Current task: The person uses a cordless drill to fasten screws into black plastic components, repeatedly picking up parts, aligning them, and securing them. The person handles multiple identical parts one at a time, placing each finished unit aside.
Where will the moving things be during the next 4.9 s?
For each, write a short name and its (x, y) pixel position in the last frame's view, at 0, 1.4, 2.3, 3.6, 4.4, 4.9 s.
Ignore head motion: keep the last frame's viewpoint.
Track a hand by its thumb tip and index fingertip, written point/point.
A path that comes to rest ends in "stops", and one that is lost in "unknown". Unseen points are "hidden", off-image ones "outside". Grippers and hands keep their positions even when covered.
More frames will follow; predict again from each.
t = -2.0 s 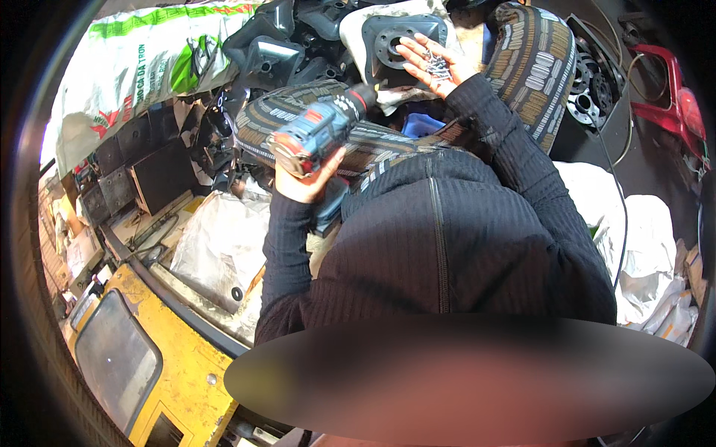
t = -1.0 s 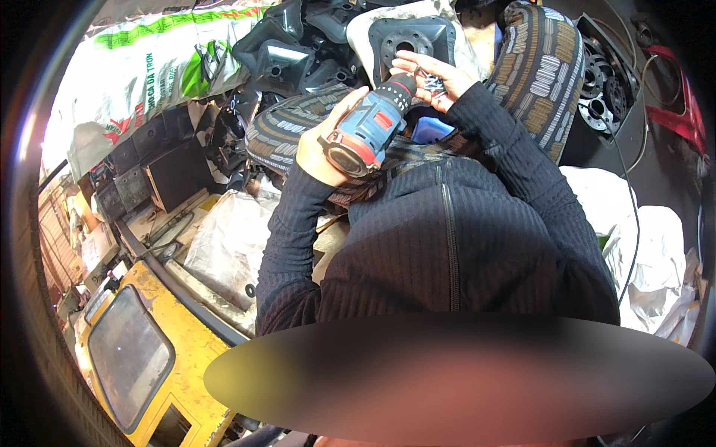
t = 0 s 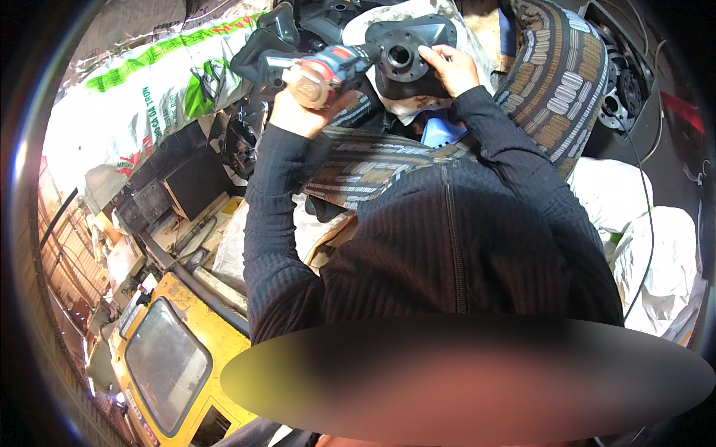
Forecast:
blue cordless drill: (327, 72) (335, 59) (332, 125) (354, 148) (361, 158) (386, 169)
handful of silver screws: hidden hidden (462, 89) (445, 101) (439, 113) (434, 116)
black plastic horn with flange: (409, 56) (409, 51) (410, 77) stops
left hand: (351, 100)/(329, 77) (342, 73)/(345, 57) (359, 155)/(344, 121) (379, 176)/(369, 150) (384, 180)/(367, 145) (391, 189)/(370, 138)
right hand: (420, 54)/(425, 59) (420, 66)/(430, 68) (455, 67)/(441, 57) (441, 77)/(422, 77) (427, 84)/(409, 88) (423, 85)/(404, 87)

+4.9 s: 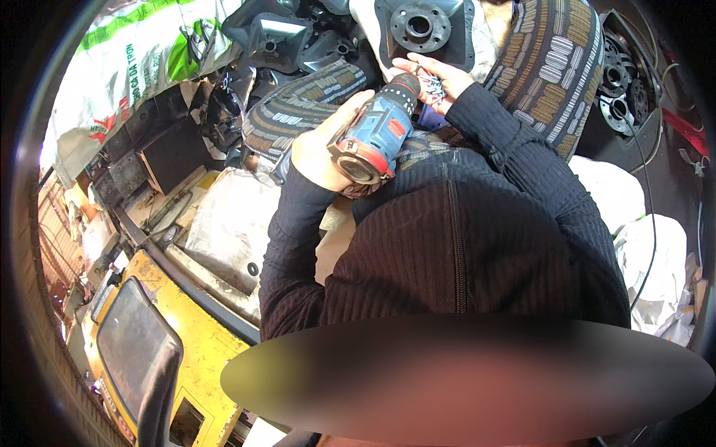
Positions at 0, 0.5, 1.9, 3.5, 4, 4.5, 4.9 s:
blue cordless drill: (376, 131) (337, 79) (352, 92) (348, 73) (360, 69) (372, 66) (367, 56)
handful of silver screws: (431, 86) hidden (473, 58) hidden hidden hidden hidden
black plastic horn with flange: (423, 29) (416, 21) (411, 25) (410, 28) (408, 27) (407, 29) (408, 22)
left hand: (379, 154)/(362, 95) (349, 104)/(332, 71) (370, 125)/(369, 92) (363, 99)/(354, 73) (359, 95)/(342, 64) (372, 91)/(375, 58) (381, 83)/(368, 58)
right hand: (422, 53)/(401, 54) (446, 47)/(435, 50) (472, 31)/(454, 26) (446, 48)/(434, 49) (426, 40)/(426, 43) (426, 44)/(423, 48) (430, 37)/(429, 39)

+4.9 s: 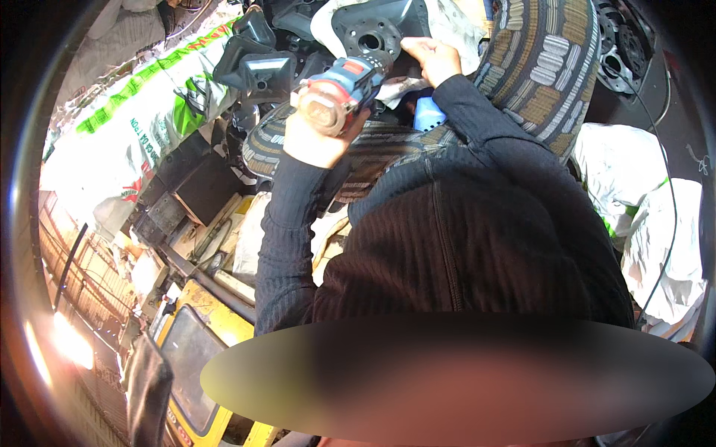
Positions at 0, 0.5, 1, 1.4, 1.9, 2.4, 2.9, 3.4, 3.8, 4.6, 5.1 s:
blue cordless drill: (340, 92) (342, 127) (343, 125) (331, 128) (317, 79) (324, 66) (331, 68) (315, 119) (372, 178) (372, 166) (372, 166)
black plastic horn with flange: (379, 34) (377, 35) (377, 35) (377, 35) (383, 35) (385, 36) (382, 34) (388, 22) outside outside outside
black plastic horn: hidden hidden hidden hidden hidden hidden hidden (298, 19) (298, 19) (298, 10) (265, 14)
left hand: (360, 116)/(342, 92) (370, 156)/(353, 131) (370, 154)/(351, 123) (358, 155)/(341, 123) (342, 102)/(319, 72) (337, 91)/(316, 57) (338, 87)/(337, 62) (332, 153)/(308, 119) (351, 210)/(348, 168) (322, 2)/outside (258, 24)/(248, 27)
right hand: (404, 45)/(406, 45) (416, 36)/(390, 37) (407, 42)/(387, 36) (406, 42)/(391, 32) (403, 48)/(402, 50) (396, 61)/(400, 60) (396, 64)/(399, 64) (399, 28)/(407, 25) outside outside outside

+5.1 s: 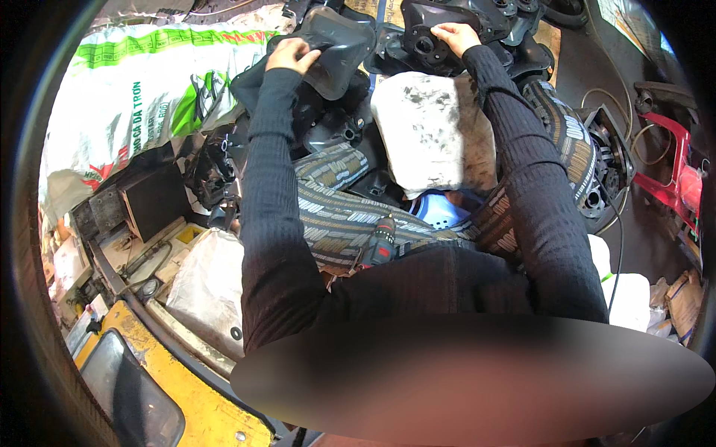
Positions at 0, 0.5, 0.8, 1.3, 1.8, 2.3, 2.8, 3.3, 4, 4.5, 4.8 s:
blue cordless drill: (378, 246) (378, 246) (378, 246) (378, 246) (378, 246) (378, 246) (383, 251) (401, 244) (406, 232) (409, 237) (389, 215)
handful of silver screws: hidden hidden hidden hidden hidden hidden (483, 167) (474, 175) (464, 180) (460, 180) (472, 163)
black plastic horn with flange: (439, 30) (447, 27) (499, 42) (499, 42) hidden hidden hidden hidden hidden hidden hidden
black plastic horn: (333, 50) (440, 144) (454, 135) (454, 146) (444, 144) (440, 130) stops
round perforated flange ring: hidden hidden hidden (581, 163) (482, 116) (444, 126) (445, 137) (445, 137) (445, 137) (445, 137) (437, 134)
left hand: (317, 55)/(304, 52) (424, 145)/(415, 133) (441, 146)/(443, 134) (422, 150)/(421, 138) (409, 134)/(406, 121) (427, 130)/(416, 113) (382, 270)/(363, 238) (417, 265)/(418, 237) (419, 253)/(414, 219) (412, 259)/(419, 217) (403, 243)/(393, 210)
right hand: (430, 28)/(432, 25) (458, 28)/(463, 31) (624, 63)/(612, 52) (574, 156)/(582, 153) (483, 143)/(486, 131) (451, 140)/(452, 127) (496, 146)/(472, 129) (475, 155)/(457, 135) (466, 154)/(449, 141) (459, 156)/(445, 145) (476, 138)/(465, 134)

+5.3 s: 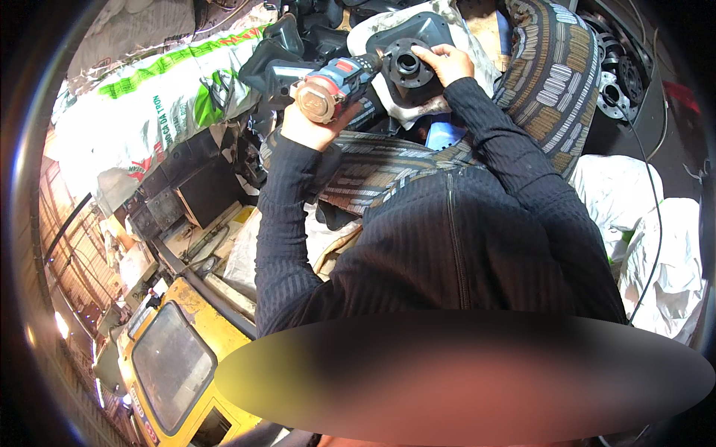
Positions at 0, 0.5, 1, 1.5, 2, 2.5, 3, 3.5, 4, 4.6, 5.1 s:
blue cordless drill: (335, 86) (326, 79) (334, 66) (337, 56) (344, 58) (331, 107) (345, 178) (367, 141) (373, 130) (369, 107) (385, 85)
left hand: (357, 110)/(331, 84) (348, 104)/(330, 89) (344, 93)/(335, 61) (349, 83)/(336, 52) (353, 89)/(352, 65) (353, 131)/(333, 103) (364, 196)/(357, 169) (388, 158)/(387, 134) (391, 153)/(388, 114) (379, 132)/(371, 94) (383, 116)/(368, 82)
right hand: (414, 53)/(429, 56) (409, 42)/(417, 47) (403, 42)/(412, 48) (413, 49)/(425, 53) (413, 55)/(426, 60) (411, 42)/(423, 44) (431, 33)/(436, 34) (447, 58)/(437, 52) (440, 64)/(427, 59) (441, 79)/(429, 81) (424, 80)/(427, 79)

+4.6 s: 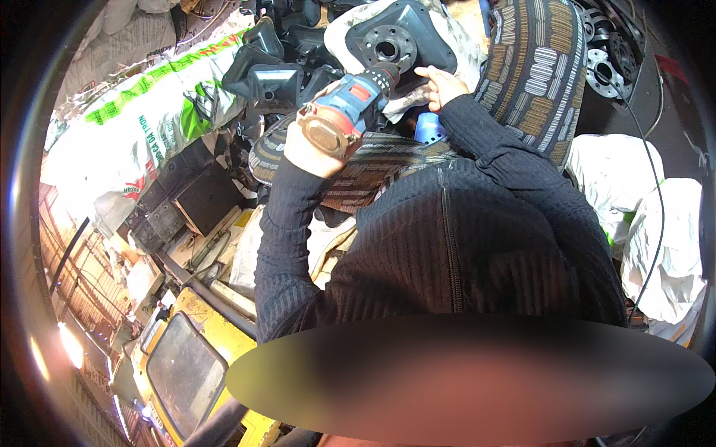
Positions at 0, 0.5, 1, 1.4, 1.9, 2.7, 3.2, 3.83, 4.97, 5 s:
blue cordless drill: (346, 110) (358, 89) (360, 86) (351, 80) (340, 145) (323, 141) (319, 146) (326, 140) (339, 109) (340, 108)
handful of silver screws: hidden hidden hidden hidden hidden (432, 73) (414, 90) (413, 89) hidden hidden
left hand: (361, 132)/(349, 94) (364, 114)/(346, 82) (365, 111)/(356, 85) (369, 108)/(362, 77) (368, 175)/(353, 145) (349, 161)/(344, 154) (345, 166)/(334, 152) (348, 157)/(338, 144) (350, 133)/(341, 99) (352, 133)/(344, 98)
right hand: (424, 70)/(411, 73) (406, 72)/(410, 70) (404, 76)/(407, 78) (426, 54)/(420, 55) (440, 53)/(425, 50) (431, 52)/(410, 41) (389, 72)/(380, 71) (395, 60)/(393, 70) (405, 72)/(406, 84) (405, 72)/(406, 85)

